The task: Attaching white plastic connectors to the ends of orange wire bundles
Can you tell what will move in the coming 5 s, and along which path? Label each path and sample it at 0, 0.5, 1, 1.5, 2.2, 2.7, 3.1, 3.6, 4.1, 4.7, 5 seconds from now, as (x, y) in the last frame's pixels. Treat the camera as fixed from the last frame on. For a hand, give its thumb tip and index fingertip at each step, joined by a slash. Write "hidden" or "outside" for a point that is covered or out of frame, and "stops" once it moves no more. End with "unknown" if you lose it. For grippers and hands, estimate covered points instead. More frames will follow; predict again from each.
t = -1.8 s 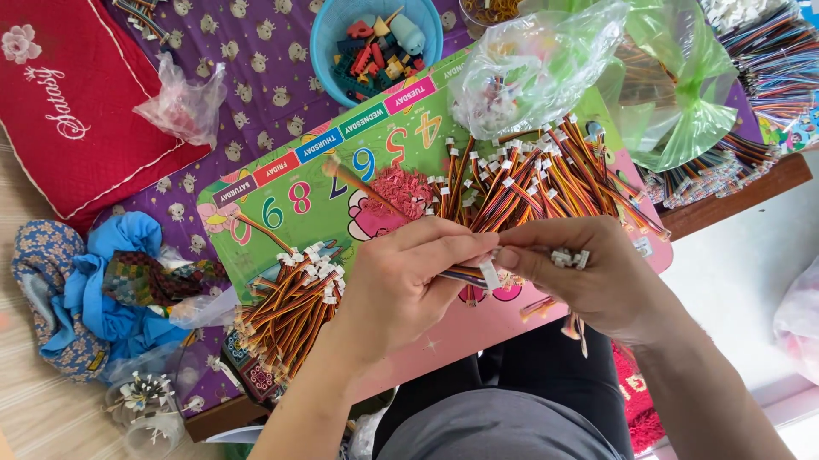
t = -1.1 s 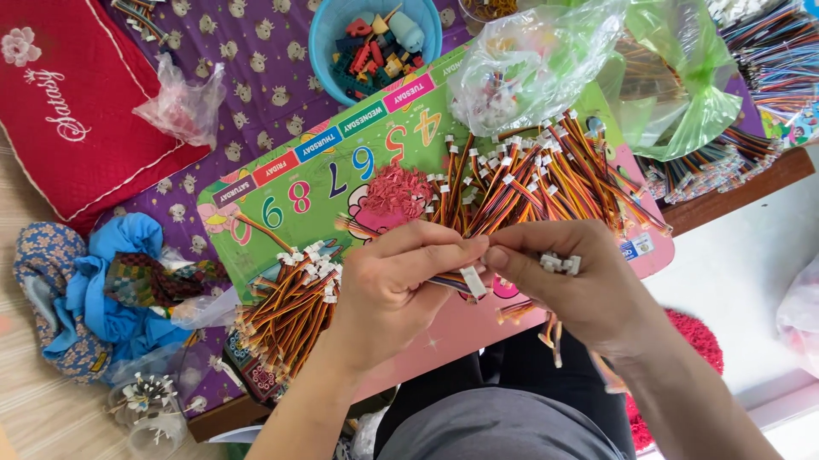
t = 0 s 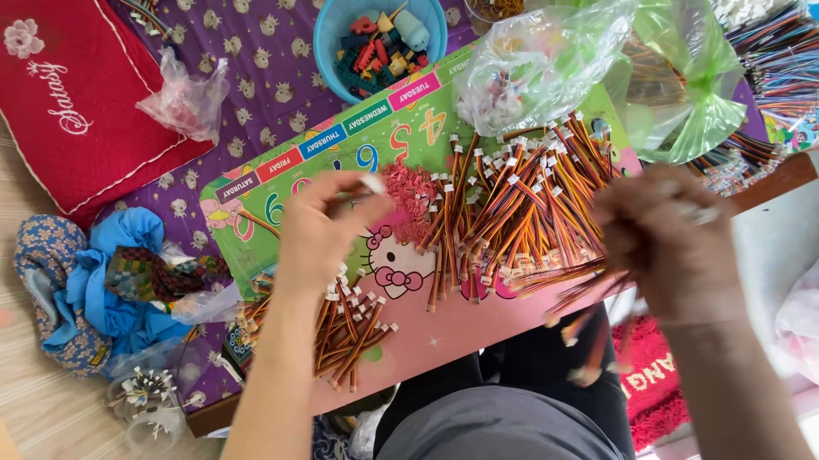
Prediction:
multicolored cable with wide white connector: (356, 193) (371, 199) (383, 204) (401, 222) (465, 269) (460, 260) (437, 256) (379, 219) (386, 214) (386, 209) (409, 217)
bunch of orange wires with white connectors: (619, 281) (629, 232) (619, 222) (621, 253) (559, 305) (564, 300) (558, 303) (643, 259) (631, 222) (606, 200) (595, 205)
left hand: (393, 205)/(382, 184) (362, 237)/(368, 244) (392, 224)/(400, 213) (438, 235)/(428, 209) (469, 256)/(486, 227) (486, 314)/(489, 232) (474, 264)/(480, 243) (377, 227)/(374, 226) (381, 222)/(371, 219) (408, 216)/(409, 207) (437, 225)/(437, 219)
right hand: (611, 190)/(621, 205) (583, 206)/(588, 204) (549, 208)/(560, 193) (553, 225)/(549, 212) (495, 247)/(488, 253) (498, 245)/(490, 248) (480, 255)/(467, 261) (665, 194)/(676, 219) (615, 136)/(598, 143) (543, 186)/(534, 166) (547, 182)/(536, 171)

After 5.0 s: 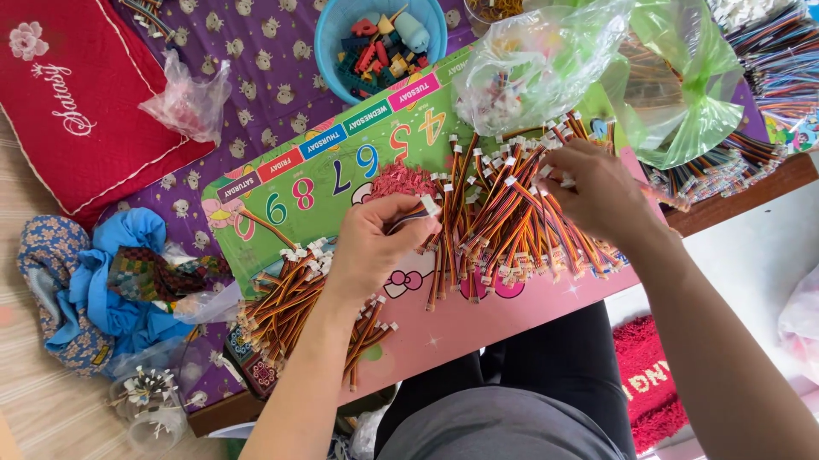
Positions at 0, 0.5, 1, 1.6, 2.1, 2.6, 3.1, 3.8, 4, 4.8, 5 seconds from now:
multicolored cable with wide white connector: (409, 216) (520, 218) (496, 228) (510, 233) (503, 226) (462, 203) (496, 243) (470, 250) (458, 252) (345, 215) (362, 222)
bunch of orange wires with white connectors: (595, 204) (598, 231) (641, 261) (622, 291) (607, 294) (600, 297) (576, 308) (575, 302) (571, 304) (634, 232) (602, 213)
left hand: (438, 224)/(438, 217) (548, 225)/(547, 222) (524, 237)/(532, 229) (530, 242)/(537, 227) (517, 234)/(519, 237) (491, 213)/(485, 212) (507, 242)/(516, 216) (484, 248)/(499, 225) (496, 253)/(501, 237) (357, 220)/(348, 214) (366, 232)/(364, 227)
right hand: (546, 181)/(536, 171) (547, 186)/(541, 174) (562, 215)/(560, 208) (554, 242)/(546, 236) (535, 240)/(539, 242) (535, 235)/(537, 233) (524, 229)/(529, 239) (516, 238)/(505, 250) (501, 250)/(504, 267) (581, 184)/(589, 195) (542, 191)/(532, 176)

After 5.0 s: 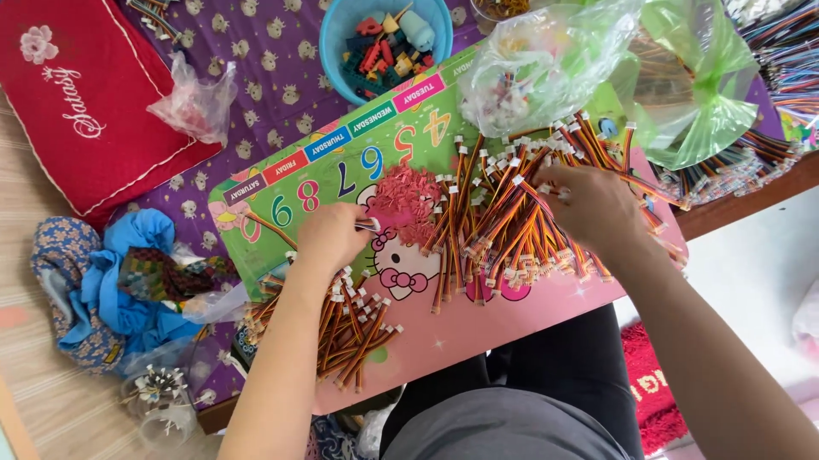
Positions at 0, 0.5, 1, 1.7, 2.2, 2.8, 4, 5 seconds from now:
multicolored cable with wide white connector: (365, 225) (389, 218) (420, 226) (469, 280) (465, 271) (365, 187) (369, 194) (389, 211)
bunch of orange wires with white connectors: (608, 217) (607, 212) (587, 280) (576, 317) (589, 318) (589, 278) (581, 209) (563, 284)
left hand: (369, 235)/(367, 230) (383, 229)/(378, 226) (443, 240)/(444, 217) (460, 268)/(492, 245) (479, 278)/(497, 240) (407, 200)/(392, 184) (374, 206)/(366, 205) (425, 224)/(428, 205)
right hand: (546, 194)/(536, 179) (553, 191)/(563, 173) (513, 221)/(509, 224) (500, 263)/(489, 266) (521, 267)/(503, 258) (601, 200)/(551, 201) (523, 182)/(509, 165) (487, 235)/(488, 239)

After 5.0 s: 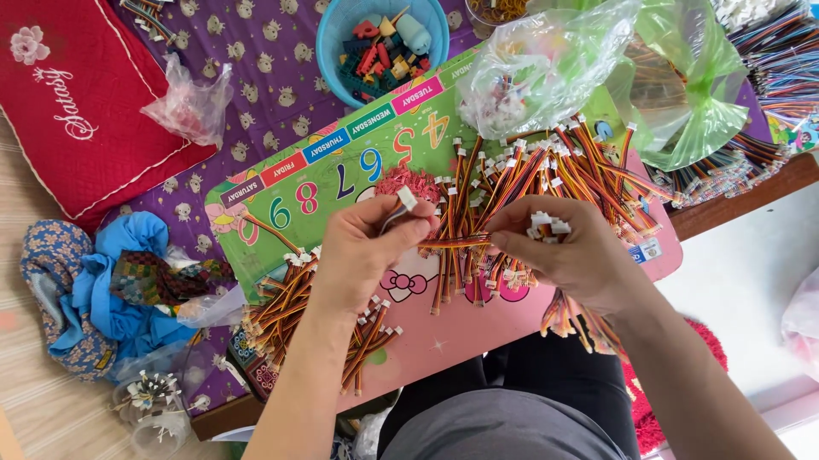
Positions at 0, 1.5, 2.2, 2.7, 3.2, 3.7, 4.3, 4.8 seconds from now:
multicolored cable with wide white connector: (393, 212) (458, 269) (348, 191) (371, 206) (371, 205) (397, 228) (470, 264) (453, 273)
bunch of orange wires with white connectors: (567, 284) (580, 311) (640, 225) (604, 188) (633, 237) (606, 243) (550, 310) (556, 305)
left hand: (429, 225)/(432, 206) (491, 273)/(497, 247) (364, 198)/(374, 192) (367, 216)/(368, 207) (372, 217)/(372, 203) (425, 239)/(430, 224) (477, 267)/(491, 236) (465, 260)/(485, 235)
right hand: (491, 236)/(492, 239) (499, 265)/(488, 267) (588, 173)/(601, 168) (544, 168)/(549, 160) (559, 216)/(561, 210) (569, 222)/(575, 207) (498, 232)/(523, 254) (489, 256)/(481, 263)

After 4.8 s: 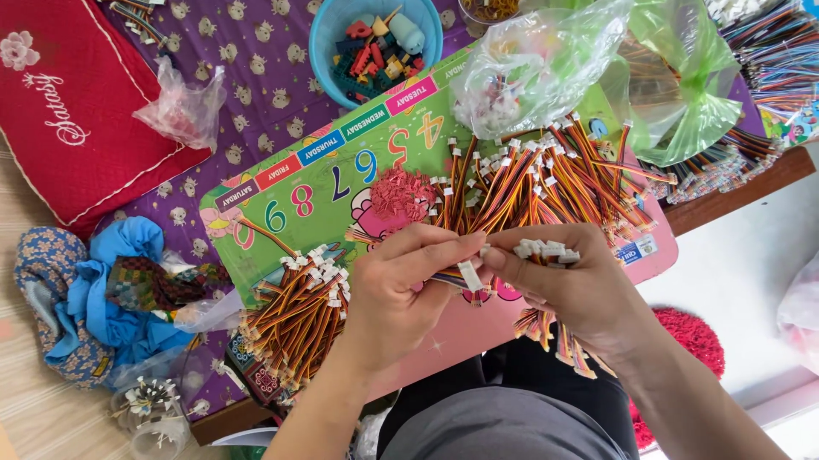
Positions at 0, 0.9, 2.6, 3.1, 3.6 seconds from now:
multicolored cable with wide white connector: (449, 276) (446, 274) (364, 196) (362, 202) (362, 203)
bunch of orange wires with white connectors: (553, 307) (558, 303) (597, 205) hidden hidden
left hand: (461, 263)/(480, 238) (478, 280)/(484, 251) (368, 206)/(363, 206) (366, 212)/(366, 204) (360, 212)/(364, 202)
right hand: (485, 258)/(478, 266) (488, 277)/(479, 276) (534, 180)/(543, 195) unknown

